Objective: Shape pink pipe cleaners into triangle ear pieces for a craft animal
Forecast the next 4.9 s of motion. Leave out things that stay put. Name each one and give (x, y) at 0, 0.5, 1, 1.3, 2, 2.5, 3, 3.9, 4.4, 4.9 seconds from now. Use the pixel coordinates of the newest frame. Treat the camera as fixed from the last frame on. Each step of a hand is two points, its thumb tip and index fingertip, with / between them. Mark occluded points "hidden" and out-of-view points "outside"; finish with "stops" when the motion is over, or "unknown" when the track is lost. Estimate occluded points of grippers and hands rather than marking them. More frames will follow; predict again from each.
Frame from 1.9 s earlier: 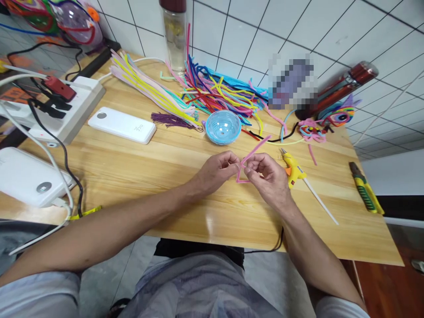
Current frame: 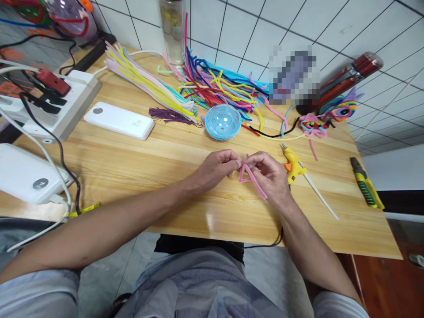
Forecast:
pink pipe cleaner bent into an open triangle: (246, 173) (247, 173) (246, 176) (248, 171) (252, 153) (291, 143) (291, 139) (265, 151) stops
solid pink pipe cleaner triangle ear: hidden hidden hidden hidden hidden (257, 164) (257, 166) (263, 155) (263, 156) (259, 154)
left hand: (241, 164)/(238, 168) (250, 164)/(236, 170) (252, 166)/(235, 174) (249, 163)/(237, 171) (242, 151)/(236, 161) (241, 168)/(235, 171) (253, 169)/(252, 169) (266, 149)/(256, 150) (263, 150)/(258, 151) (256, 149)/(253, 150)
right hand: (243, 166)/(243, 165) (239, 166)/(246, 167) (244, 166)/(247, 160) (257, 154)/(261, 148) (245, 164)/(251, 172) (289, 154)/(293, 156) (289, 153)/(296, 150) (270, 162)/(272, 158) stops

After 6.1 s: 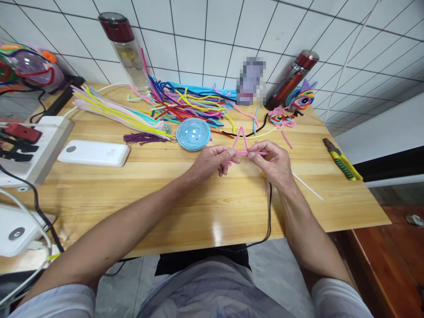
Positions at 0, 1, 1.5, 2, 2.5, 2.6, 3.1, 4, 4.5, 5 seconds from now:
pink pipe cleaner bent into an open triangle: (240, 145) (243, 145) (246, 146) (244, 146) (244, 145) (243, 146) (244, 154) (245, 156) (245, 156) (241, 146)
left hand: (237, 151)/(237, 159) (239, 153)/(238, 156) (242, 157)/(237, 154) (240, 151)/(233, 158) (244, 156)/(237, 159) (244, 155)/(237, 161) (241, 159)/(237, 166) (244, 161)/(240, 167) (245, 160)/(239, 167) (241, 153)/(236, 160)
right hand: (245, 154)/(248, 152) (247, 157)/(250, 156) (247, 156)/(250, 158) (246, 157)/(249, 158) (243, 157)/(248, 159) (240, 158)/(245, 160) (256, 143)/(255, 145) (257, 142)/(259, 148) (253, 145)/(256, 149) (241, 157)/(244, 160)

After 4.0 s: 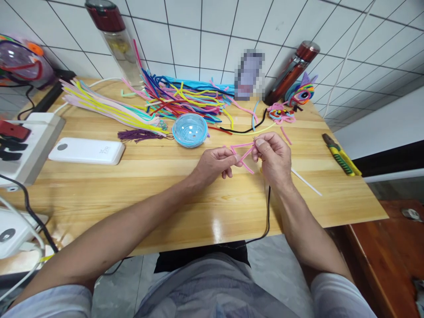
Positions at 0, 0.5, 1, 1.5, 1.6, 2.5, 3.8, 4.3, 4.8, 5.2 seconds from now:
pink pipe cleaner bent into an open triangle: (243, 152) (243, 152) (239, 142) (241, 143) (241, 143) (238, 142) (237, 142) (234, 140) (242, 142) (244, 148)
left hand: (242, 157)/(238, 164) (243, 157)/(237, 163) (240, 149)/(234, 157) (239, 147)/(234, 156) (237, 145)/(234, 154) (238, 147)/(232, 156) (238, 151)/(233, 158) (236, 148)/(231, 157) (244, 152)/(233, 160) (244, 158)/(233, 165)
right hand: (255, 138)/(257, 144) (252, 140)/(255, 145) (239, 153)/(242, 156) (239, 156)/(242, 161) (240, 156)/(243, 161) (239, 157)/(241, 159) (237, 155)/(241, 158) (237, 155)/(241, 157) (238, 155)/(245, 151) (238, 158)/(244, 149)

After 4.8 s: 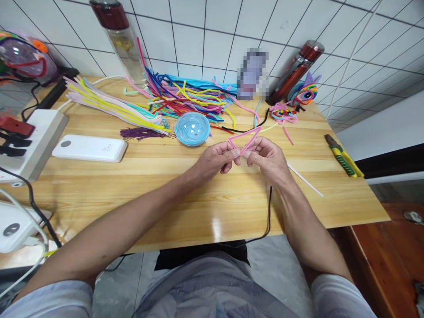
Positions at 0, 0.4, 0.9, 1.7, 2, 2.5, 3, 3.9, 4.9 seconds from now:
left hand: (246, 151)/(235, 160) (246, 157)/(235, 164) (243, 155)/(235, 163) (245, 149)/(236, 156) (241, 156)/(238, 153) (237, 155)/(238, 154) (238, 154)/(238, 155) (239, 150)/(236, 156) (233, 143)/(230, 151)
right hand: (240, 154)/(247, 150) (240, 157)/(246, 148) (239, 156)/(245, 154) (242, 152)/(243, 154) (241, 151)/(242, 153) (237, 153)/(241, 156) (237, 154)/(241, 157) (235, 152)/(240, 157) (244, 149)/(247, 152)

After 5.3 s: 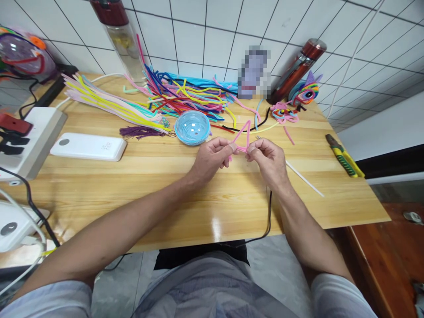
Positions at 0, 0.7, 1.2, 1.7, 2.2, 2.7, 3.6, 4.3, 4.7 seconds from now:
pink pipe cleaner bent into an open triangle: (242, 140) (241, 139) (243, 141) (237, 143) (236, 144) (234, 145) (235, 143) stops
left hand: (237, 146)/(233, 151) (240, 145)/(236, 154) (242, 147)/(237, 156) (244, 152)/(237, 158) (247, 152)/(238, 158) (242, 153)/(236, 161) (243, 153)/(236, 157) (247, 153)/(239, 160) (247, 155)/(238, 160)
right hand: (247, 150)/(249, 153) (249, 145)/(251, 149) (248, 150)/(250, 149) (244, 151)/(247, 153) (246, 149)/(248, 152) (244, 151)/(245, 153) (241, 151)/(243, 156) (241, 154)/(244, 156) (240, 157)/(244, 158)

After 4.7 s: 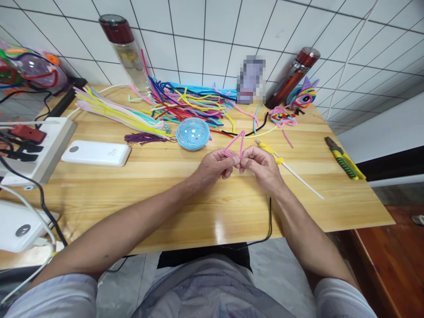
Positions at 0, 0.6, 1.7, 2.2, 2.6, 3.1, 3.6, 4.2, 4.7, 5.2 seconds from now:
pink pipe cleaner bent into an open triangle: (236, 148) (237, 148) (241, 153) (245, 147) (247, 145) (251, 151) (252, 153) stops
left hand: (244, 159)/(236, 164) (245, 160)/(236, 166) (250, 167)/(243, 169) (241, 153)/(235, 159) (240, 156)/(233, 155) (241, 158)/(237, 161) (242, 159)/(238, 169) (242, 165)/(238, 171) (245, 162)/(240, 171) (245, 166)/(239, 172)
right hand: (237, 162)/(241, 162) (238, 162)/(243, 165) (243, 171)/(237, 162) (243, 156)/(250, 156) (239, 154)/(253, 148) (238, 158)/(243, 160) (239, 163)/(242, 165) (237, 166)/(243, 167) (236, 165)/(247, 167) (240, 166)/(247, 168)

